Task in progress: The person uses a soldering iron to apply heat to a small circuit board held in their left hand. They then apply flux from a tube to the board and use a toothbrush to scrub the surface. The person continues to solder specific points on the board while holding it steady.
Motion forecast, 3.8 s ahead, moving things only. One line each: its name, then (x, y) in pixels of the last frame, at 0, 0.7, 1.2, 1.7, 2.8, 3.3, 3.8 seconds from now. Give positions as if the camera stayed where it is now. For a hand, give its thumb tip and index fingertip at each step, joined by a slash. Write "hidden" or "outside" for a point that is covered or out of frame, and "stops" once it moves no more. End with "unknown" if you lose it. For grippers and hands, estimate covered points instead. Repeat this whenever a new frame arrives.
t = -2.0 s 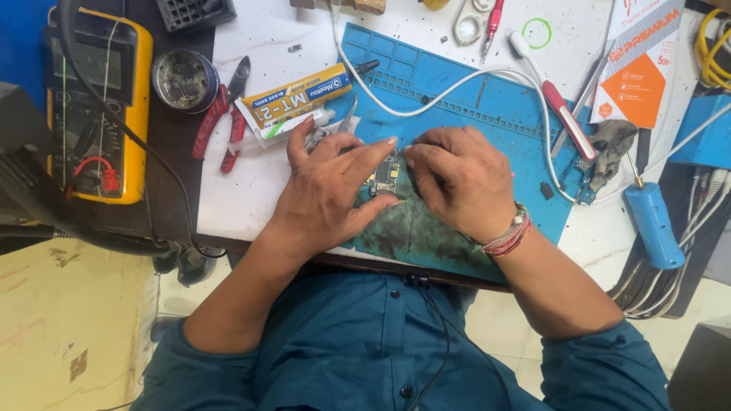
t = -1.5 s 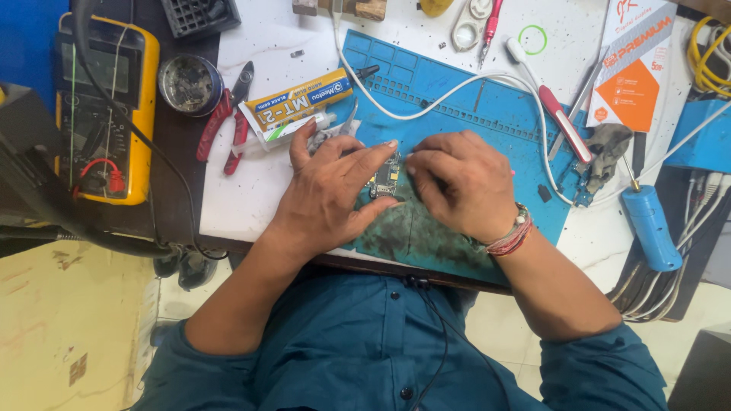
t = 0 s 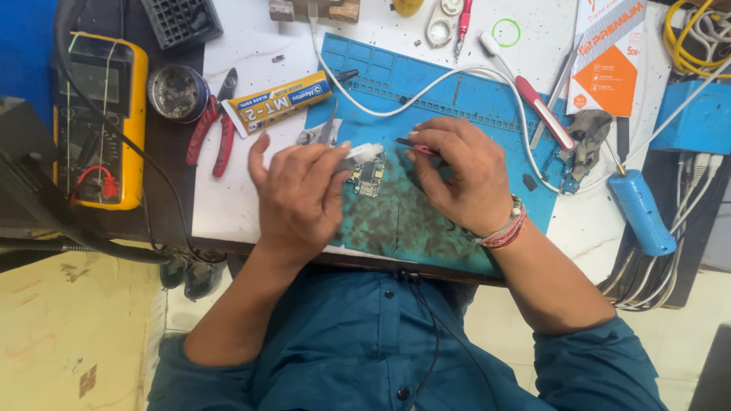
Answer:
translucent white flux syringe: (352, 159) (356, 160) (357, 159) (334, 149) (286, 128) stops
small red-handled blade tool: (418, 147) (408, 149) (407, 151) (429, 148) (406, 162) (402, 164) (399, 163)
left hand: (343, 173)/(343, 145) (350, 172)/(351, 147) (349, 172)/(353, 147) (333, 169)/(322, 134) (380, 196)/(357, 147) stops
right hand: (416, 152)/(414, 139) (411, 158)/(407, 140) (409, 159)/(408, 141) (417, 152)/(420, 135) (414, 174)/(403, 161) (415, 178)/(402, 163) (416, 180)/(403, 165)

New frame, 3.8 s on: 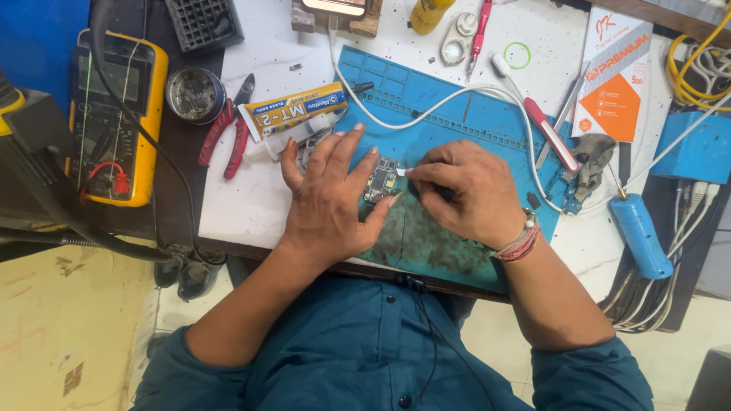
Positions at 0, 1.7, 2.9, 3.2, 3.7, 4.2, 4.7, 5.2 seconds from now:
small red-handled blade tool: (409, 174) (411, 174) (413, 175) (404, 195) (405, 196) (418, 192) (415, 188) (417, 183)
left hand: (388, 204)/(372, 157) (390, 205)/(372, 158) (383, 214)/(372, 165) (383, 213)/(373, 175) stops
right hand: (424, 190)/(412, 175) (423, 189)/(412, 176) (420, 190)/(414, 176) (417, 208)/(407, 194) (417, 207)/(407, 196) (419, 206)/(409, 191) (417, 214)/(404, 203) (417, 211)/(404, 200)

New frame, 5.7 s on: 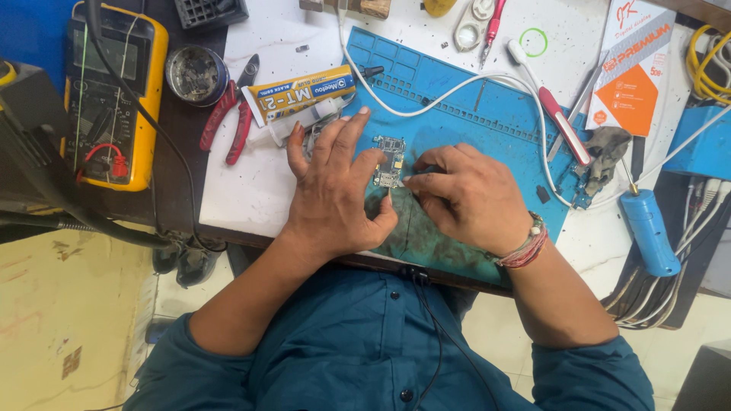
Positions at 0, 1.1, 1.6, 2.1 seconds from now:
small red-handled blade tool: (425, 169) (416, 155) (417, 155) hidden
right hand: (423, 199)/(410, 187) (428, 165)/(414, 151) (430, 167)/(415, 154) (456, 148)/(447, 132)

